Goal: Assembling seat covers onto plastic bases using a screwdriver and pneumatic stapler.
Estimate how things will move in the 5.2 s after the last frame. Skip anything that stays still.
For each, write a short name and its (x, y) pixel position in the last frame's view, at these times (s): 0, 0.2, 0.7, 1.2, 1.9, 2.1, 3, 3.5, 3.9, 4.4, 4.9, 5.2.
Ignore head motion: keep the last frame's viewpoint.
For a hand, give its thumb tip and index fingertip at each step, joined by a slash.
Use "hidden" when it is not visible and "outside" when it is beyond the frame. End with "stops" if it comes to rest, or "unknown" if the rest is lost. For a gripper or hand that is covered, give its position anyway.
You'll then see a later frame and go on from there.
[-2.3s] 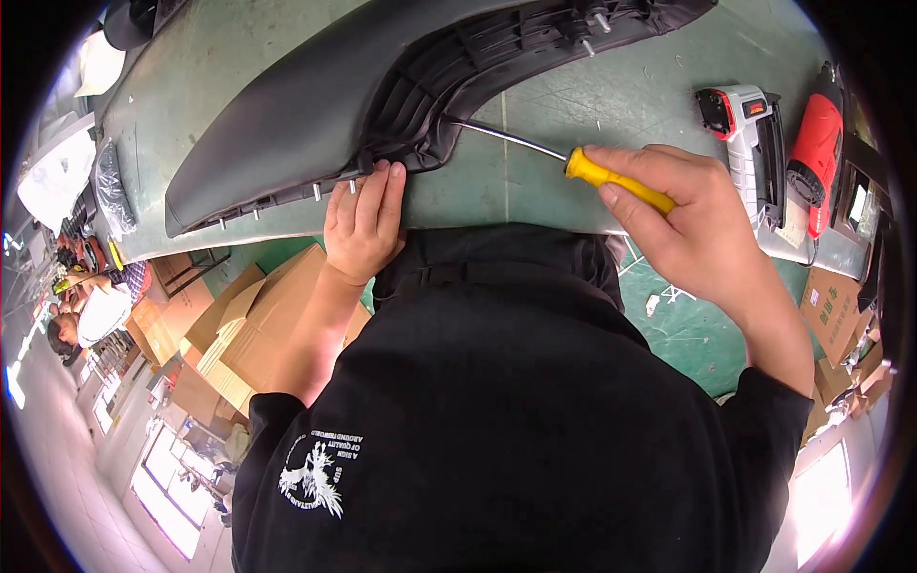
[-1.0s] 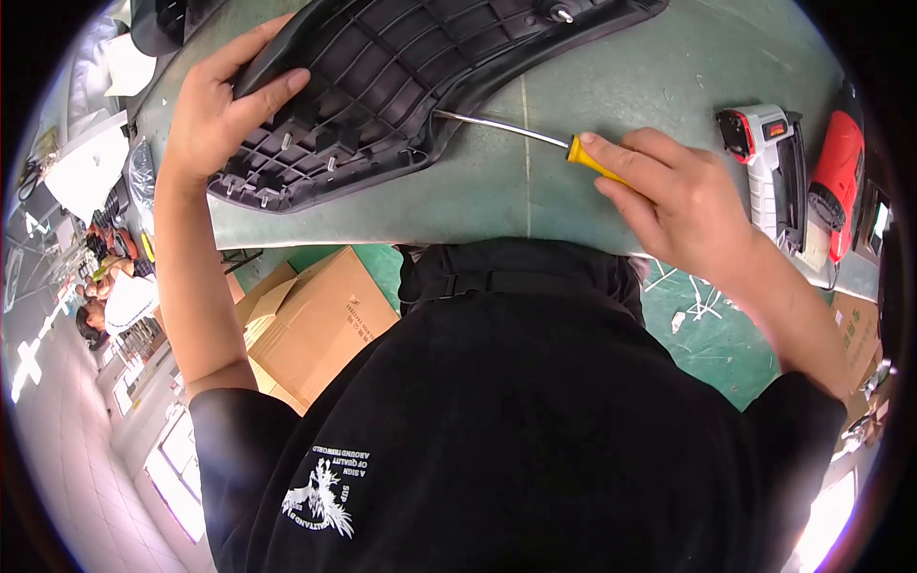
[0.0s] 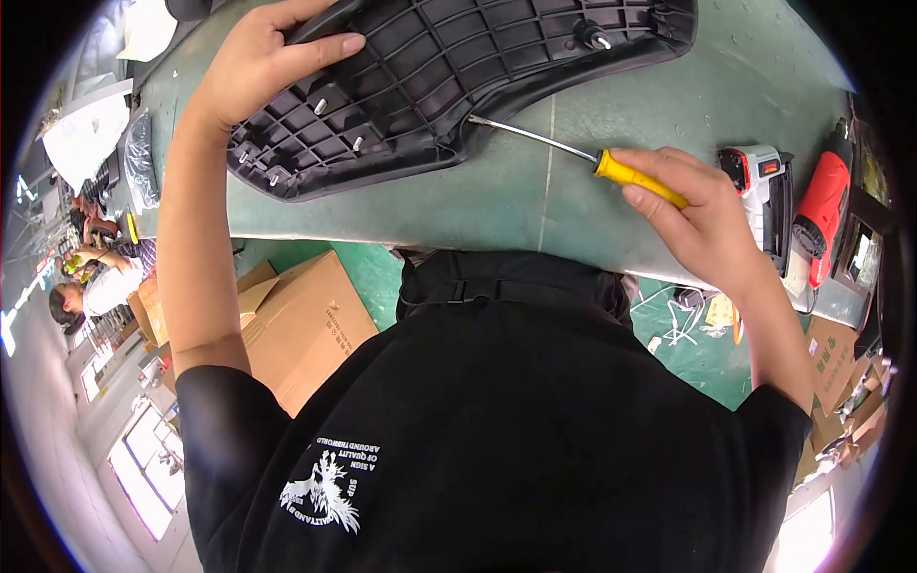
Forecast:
black seat with ribbed plastic base: (437, 72) (437, 69) (436, 57) (450, 40) (448, 43) (446, 48) (437, 57) (440, 51) (438, 52) (426, 72) (425, 69) (426, 61)
yellow-handled screwdriver: (602, 163) (603, 158) (580, 189) (610, 185) (609, 195) (608, 196) (595, 197) (601, 182) (603, 195) (619, 170) (606, 189) (634, 170)
left hand: (356, 46)/(360, 12) (355, 42)/(357, 6) (338, 22)/(343, 22) (348, 20)/outside (425, 128)/(459, 114) (419, 132)/(455, 122) (413, 137)/(460, 130) (409, 124)/(451, 119) (408, 121)/(448, 109) (428, 145)/(464, 135) (426, 135)/(456, 128) (420, 120)/(446, 116)
right hand: (630, 193)/(617, 159) (639, 185)/(625, 153) (599, 219)/(587, 189) (629, 228)/(627, 195) (635, 252)/(630, 200) (639, 251)/(628, 193) (626, 247)/(614, 200) (602, 252)/(606, 199) (632, 251)/(622, 201) (663, 210)/(643, 167) (637, 238)/(620, 191) (636, 241)/(634, 192)

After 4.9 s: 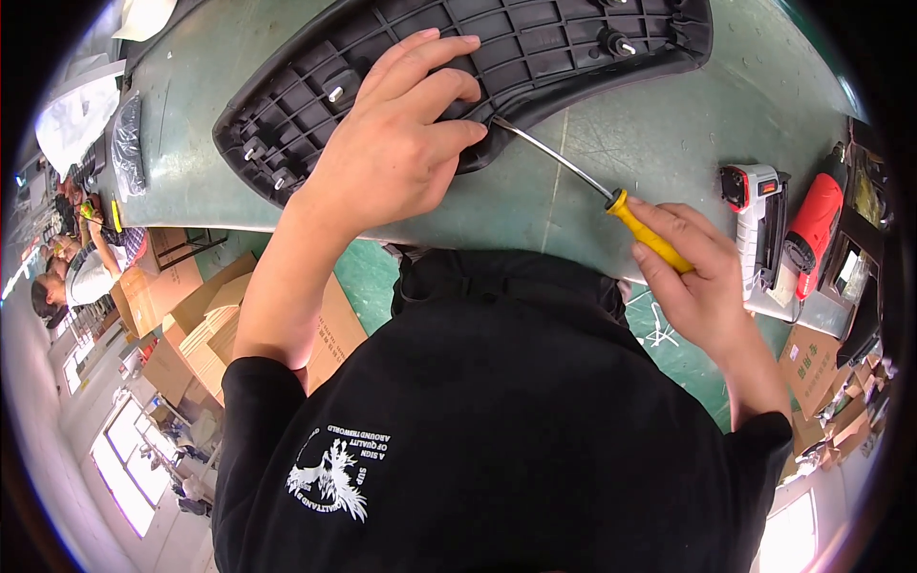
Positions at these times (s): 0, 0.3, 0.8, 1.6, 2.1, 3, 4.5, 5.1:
black seat with ribbed plastic base: (444, 69) (448, 61) (453, 70) (445, 123) (443, 120) (440, 117) (427, 109) (462, 27)
yellow-handled screwdriver: (615, 201) (639, 183) (624, 209) (608, 227) (595, 230) (569, 237) (584, 217) (599, 153)
left hand: (440, 137)/(472, 132) (436, 121)/(463, 119) (480, 140)/(479, 132) (494, 193)/(493, 176) (497, 193)/(495, 174) (495, 183)/(496, 165) (488, 179)/(484, 161) (437, 90)/(437, 82)
right hand: (641, 249)/(629, 204) (638, 251)/(638, 203) (641, 262)/(643, 216) (639, 275)/(626, 229) (627, 280)/(609, 236) (584, 290)/(568, 252) (610, 256)/(590, 230) (638, 189)/(631, 161)

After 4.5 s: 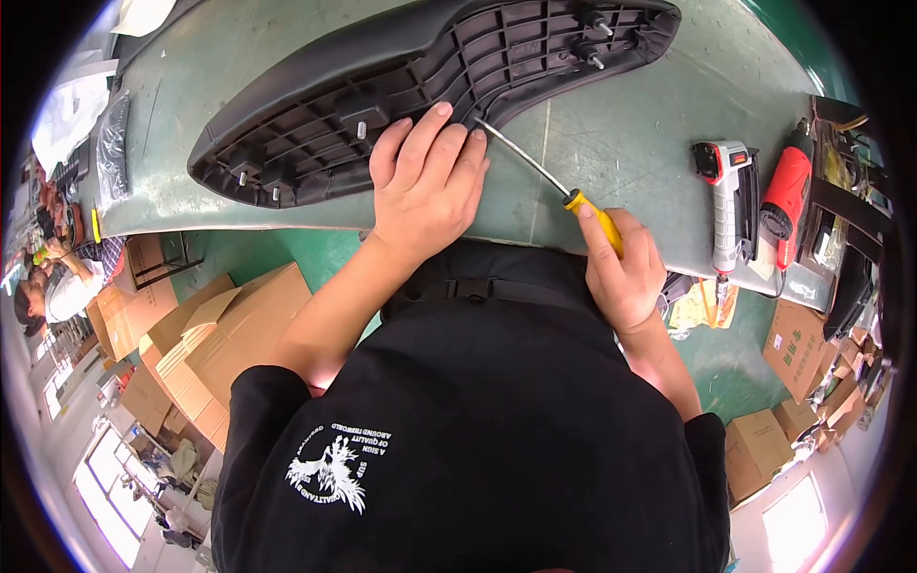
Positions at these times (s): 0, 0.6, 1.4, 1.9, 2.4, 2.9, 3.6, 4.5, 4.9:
black seat with ribbed plastic base: (423, 93) (461, 15) (454, 22) (431, 15) (422, 21) outside outside outside (408, 8)
yellow-handled screwdriver: (572, 198) (585, 128) (569, 138) (641, 142) (670, 136) (664, 131) (664, 136) (664, 139) (708, 147)
left hand: (478, 162)/(475, 143) (436, 71)/(434, 65) (426, 76)/(408, 73) (419, 60)/(413, 63) (435, 71)/(431, 67) (428, 25)/(419, 24) (439, 104)/(436, 67) (456, 115)/(448, 84) (455, 112)/(457, 80)
right hand: (599, 236)/(580, 207) (622, 163)/(616, 132) (603, 174)/(606, 142) (630, 178)/(651, 165) (651, 159)/(669, 157) (650, 158)/(666, 155) (649, 163)/(665, 157) (651, 165)/(667, 158) (680, 156)/(690, 151)

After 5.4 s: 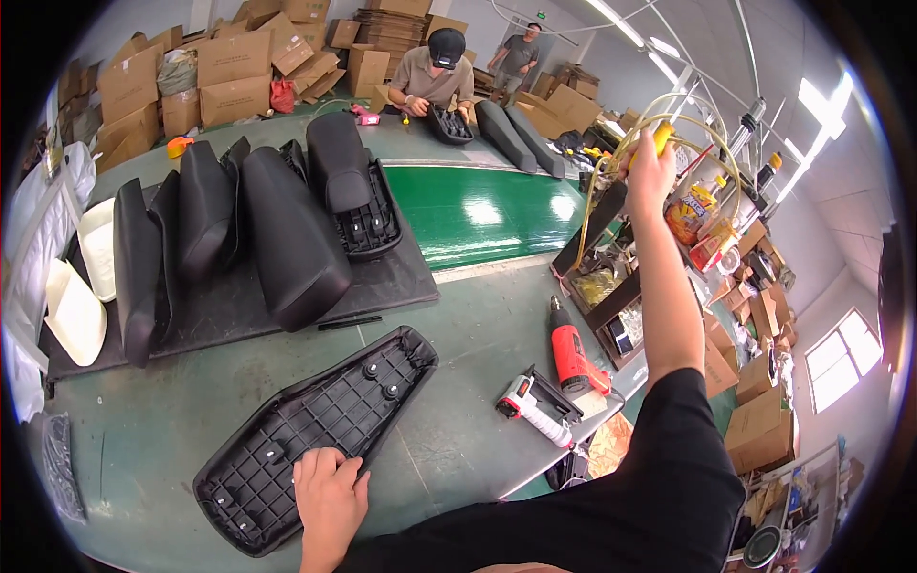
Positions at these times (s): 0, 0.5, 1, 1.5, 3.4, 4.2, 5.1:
black seat with ribbed plastic base: (311, 434) (310, 434) (310, 433) (308, 434) (324, 421) (323, 428) (329, 481)
yellow-handled screwdriver: (666, 126) (708, 113) (708, 111) (707, 103) (466, 420) (461, 421) (464, 472)
left hand: (365, 479)/(357, 466) (365, 479)/(356, 467) (365, 479)/(356, 467) (364, 479)/(354, 468) (363, 483)/(354, 469) (362, 486)/(353, 474) (369, 528)/(367, 511)
right hand: (643, 133)/(641, 144) (683, 112)/(677, 123) (683, 110)/(679, 123) (682, 105)/(679, 117) (454, 444)/(460, 430) (450, 445)/(458, 429) (485, 484)/(471, 463)

